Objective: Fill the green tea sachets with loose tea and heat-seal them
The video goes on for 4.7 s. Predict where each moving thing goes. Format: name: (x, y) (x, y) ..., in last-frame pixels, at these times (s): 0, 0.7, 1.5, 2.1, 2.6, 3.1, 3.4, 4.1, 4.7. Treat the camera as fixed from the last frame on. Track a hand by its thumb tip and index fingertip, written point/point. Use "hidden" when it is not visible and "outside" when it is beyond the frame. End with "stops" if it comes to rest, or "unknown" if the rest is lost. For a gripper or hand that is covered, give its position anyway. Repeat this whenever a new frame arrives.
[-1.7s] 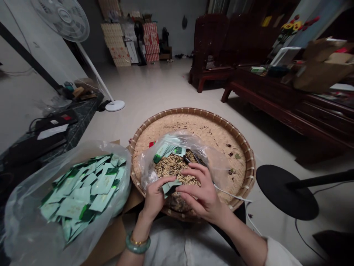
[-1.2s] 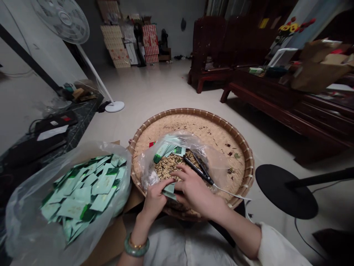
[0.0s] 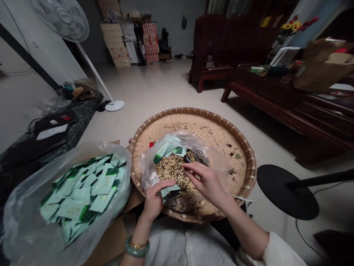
green tea sachet: (169, 191) (170, 190) (165, 187) (177, 183) (173, 184) (172, 187) (177, 195) (174, 188) (174, 191)
black handheld heat sealer: (194, 161) (194, 161) (194, 161) (194, 161) (197, 167) (201, 166) (192, 178) (194, 172) (189, 174)
left hand: (171, 189)/(174, 185) (170, 190)/(174, 184) (169, 189)/(172, 182) (177, 178)/(177, 179) (179, 181)/(178, 179) (179, 184)/(177, 181) (186, 192)/(183, 188) (172, 178)/(175, 186) (174, 177)/(177, 185)
right hand: (188, 172)/(181, 168) (193, 181)/(188, 179) (170, 188)/(175, 188) (177, 172)/(182, 176) (197, 171)/(197, 158) (198, 170)/(194, 162) (190, 182)/(184, 175) (188, 172)/(188, 176) (186, 174)/(185, 178)

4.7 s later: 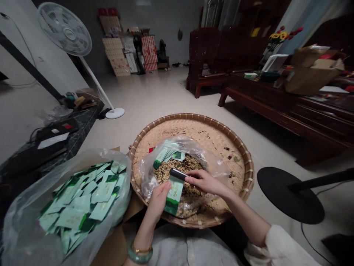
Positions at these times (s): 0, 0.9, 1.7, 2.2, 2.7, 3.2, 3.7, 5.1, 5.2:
black handheld heat sealer: (187, 178) (197, 172) (201, 173) stops
green tea sachet: hidden hidden hidden hidden hidden (166, 163) (168, 162) (171, 184) (170, 181)
left hand: (173, 182)/(176, 189) (173, 184)/(174, 194) (112, 187)/(128, 174) (149, 170)/(139, 162) (155, 173)/(152, 163) (161, 165)/(162, 159) (165, 162)/(166, 156) (168, 172)/(166, 169) (168, 170)/(166, 167)
right hand: (184, 178)/(184, 183) (193, 172)/(194, 168) (163, 158)/(166, 154) (158, 149)/(160, 145) unknown

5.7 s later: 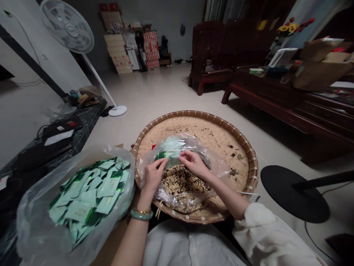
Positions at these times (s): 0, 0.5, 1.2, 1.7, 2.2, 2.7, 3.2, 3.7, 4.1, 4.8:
green tea sachet: (173, 160) (183, 177) (179, 185) (174, 182) (169, 180) (167, 178) (164, 181) (165, 182) (164, 182) (167, 179)
left hand: (167, 161)/(168, 159) (170, 173)/(171, 177) (173, 190)/(179, 177) (169, 188)/(173, 176) (164, 187)/(167, 175) (164, 187)/(165, 174) (163, 188)/(162, 175) (165, 190)/(163, 176) (165, 189)/(162, 176) (168, 186)/(165, 173)
right hand: (177, 158)/(176, 159) (187, 180)/(180, 176) (186, 184)/(176, 188) (193, 174)/(185, 176) (206, 172)/(202, 155) (196, 179)/(183, 163) (198, 195)/(191, 182) (186, 201)/(181, 175) (184, 189)/(179, 185) (184, 191)/(178, 179)

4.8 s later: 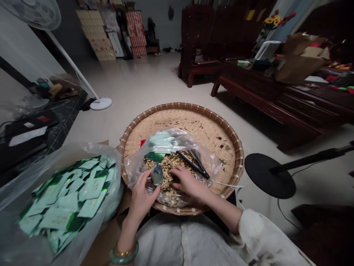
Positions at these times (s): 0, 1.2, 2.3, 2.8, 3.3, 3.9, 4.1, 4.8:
green tea sachet: (156, 176) (162, 173) (169, 175) (168, 174) (168, 173) (166, 173) (166, 174) (166, 178)
left hand: (157, 183)/(153, 170) (160, 181)/(161, 167) (170, 179)/(170, 166) (168, 179)/(169, 166) (168, 179)/(168, 167) (166, 178)/(165, 166) (165, 179)/(164, 168) (167, 181)/(168, 169)
right hand: (174, 185)/(168, 174) (184, 173)/(180, 167) (179, 170)/(172, 166) (180, 171)/(172, 162) (178, 172)/(167, 164) (174, 176)/(169, 167) (176, 172)/(174, 172) (174, 174)/(173, 175)

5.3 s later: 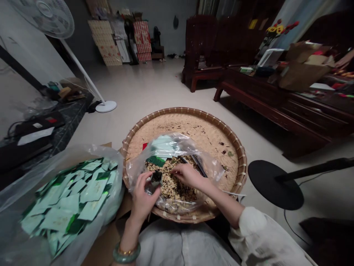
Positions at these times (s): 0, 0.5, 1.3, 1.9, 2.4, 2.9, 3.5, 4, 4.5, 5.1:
green tea sachet: (154, 181) (152, 181) (154, 181) (153, 180) (153, 180) (155, 179) (159, 179) (162, 180) (162, 183) (153, 184)
left hand: (155, 184)/(153, 174) (154, 184)/(152, 173) (154, 186)/(153, 174) (154, 184)/(152, 173) (154, 184)/(152, 173) (155, 184)/(153, 171) (158, 183)/(159, 170) (161, 185)/(162, 173) (164, 186)/(163, 175) (155, 186)/(153, 173)
right hand: (174, 175)/(169, 176) (178, 171)/(173, 173) (171, 177)/(167, 176) (173, 173)/(170, 172) (173, 175)/(167, 168) (171, 176)/(167, 173) (177, 171)/(173, 171) (172, 176)/(165, 174) (171, 188)/(172, 190) (178, 175)/(176, 175)

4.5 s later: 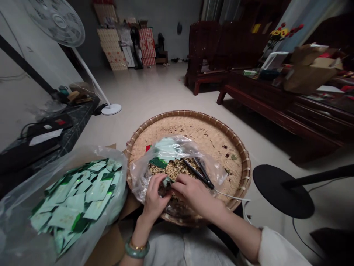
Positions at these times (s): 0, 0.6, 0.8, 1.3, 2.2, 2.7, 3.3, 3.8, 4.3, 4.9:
green tea sachet: (165, 185) (156, 185) (156, 183) (157, 182) (158, 183) (161, 182) (162, 184) (165, 186) (165, 189) (173, 181)
left hand: (167, 188)/(167, 176) (158, 187)/(157, 175) (157, 186)/(156, 175) (156, 186)/(156, 174) (158, 187)/(158, 175) (163, 186)/(163, 174) (165, 186)/(163, 175) (163, 191)/(167, 175) (166, 193)/(168, 181) (169, 191)/(165, 174)
right hand: (174, 190)/(175, 192) (182, 177)/(179, 177) (178, 175)/(168, 172) (182, 178)/(174, 176) (178, 178)/(173, 180) (170, 179)/(164, 176) (171, 190)/(167, 185) (174, 197)/(176, 198) (175, 200)/(177, 200) (179, 185)/(177, 188)

